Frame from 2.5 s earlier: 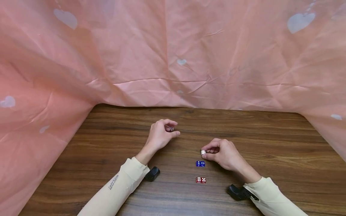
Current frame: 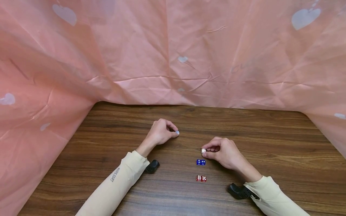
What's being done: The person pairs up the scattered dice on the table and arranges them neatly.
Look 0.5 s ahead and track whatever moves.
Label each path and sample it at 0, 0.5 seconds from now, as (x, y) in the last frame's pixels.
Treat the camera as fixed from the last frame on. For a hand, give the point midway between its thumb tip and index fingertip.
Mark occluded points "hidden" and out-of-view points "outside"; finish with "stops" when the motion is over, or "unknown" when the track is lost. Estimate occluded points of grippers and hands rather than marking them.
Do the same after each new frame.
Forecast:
white die with blue pips: (177, 133) (183, 140)
left hand: (181, 133) (188, 141)

